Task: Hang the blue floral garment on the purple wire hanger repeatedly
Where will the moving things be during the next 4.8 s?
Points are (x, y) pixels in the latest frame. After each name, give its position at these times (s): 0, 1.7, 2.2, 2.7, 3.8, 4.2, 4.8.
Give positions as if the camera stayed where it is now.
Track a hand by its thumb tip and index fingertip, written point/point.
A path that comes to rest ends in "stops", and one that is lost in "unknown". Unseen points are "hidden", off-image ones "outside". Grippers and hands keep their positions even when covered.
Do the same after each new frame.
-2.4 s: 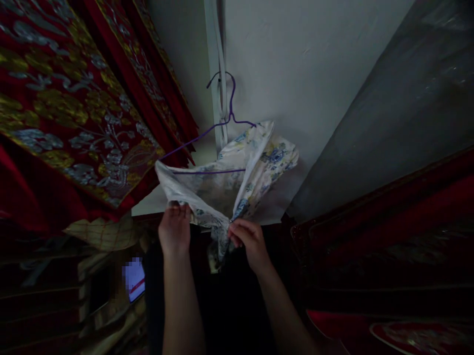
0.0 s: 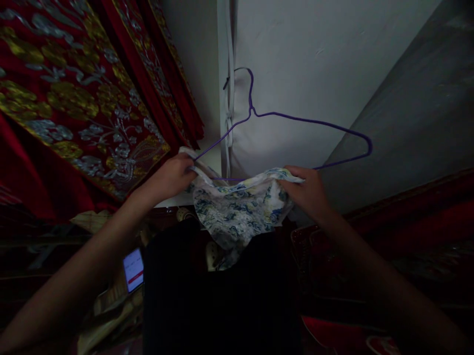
blue floral garment: (238, 205) (239, 191) (245, 212) (187, 245) (234, 188) (225, 187) (233, 187)
purple wire hanger: (253, 120) (240, 120) (212, 153) (184, 201) (230, 109) (226, 120) (226, 120)
left hand: (195, 174)/(194, 179) (183, 147)/(181, 155) (202, 157)/(217, 151) (188, 202)/(174, 222) (226, 206)/(228, 209) (228, 225)/(229, 220) (222, 174)/(207, 176)
right hand: (277, 180)/(283, 187) (317, 147)/(303, 162) (308, 272)/(278, 219) (255, 195)/(247, 183) (314, 131)/(305, 140) (280, 213)/(287, 210) (236, 232)/(238, 237)

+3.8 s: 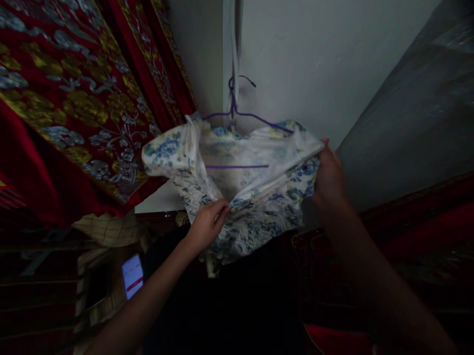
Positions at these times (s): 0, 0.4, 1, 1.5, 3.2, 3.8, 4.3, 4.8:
blue floral garment: (237, 192) (227, 191) (235, 191) (243, 199) (251, 204) (201, 246) (218, 261) (237, 276)
purple wire hanger: (234, 116) (231, 131) stops
left hand: (228, 211)/(231, 213) (231, 229)/(231, 224) (225, 179)/(211, 180) (255, 145)/(242, 153) (218, 150)/(213, 138) (201, 234)/(198, 230) unknown
right hand: (314, 138)/(306, 147) (282, 217)/(289, 214) (239, 236)/(240, 242) (277, 191)/(269, 178) (335, 215)/(331, 218) (232, 222)/(213, 238) unknown

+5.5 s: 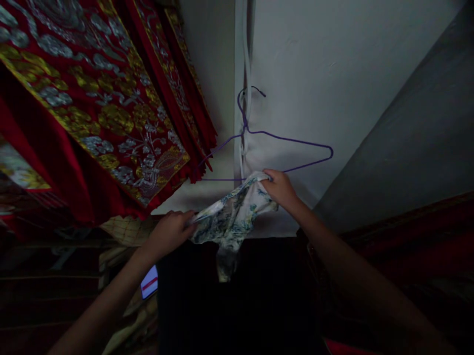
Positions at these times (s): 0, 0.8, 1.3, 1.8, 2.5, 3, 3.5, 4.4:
blue floral garment: (233, 215) (254, 205) (267, 191) (253, 197) (210, 261) (225, 206) (229, 198) (235, 197)
purple wire hanger: (248, 138) (248, 138) (248, 138) (245, 130) (189, 185) (260, 152) (249, 126) (250, 134)
left hand: (195, 221)/(193, 225) (211, 157)/(216, 155) (199, 152)/(199, 149) (198, 153)/(198, 164) (193, 157)/(219, 175) unknown
right hand: (260, 179)/(260, 184) (306, 171)/(341, 127) (320, 136)/(312, 157) (339, 144)/(305, 158) (250, 233)/(238, 196) (280, 199)/(293, 169) (287, 180)/(292, 143) (253, 234)/(253, 247)

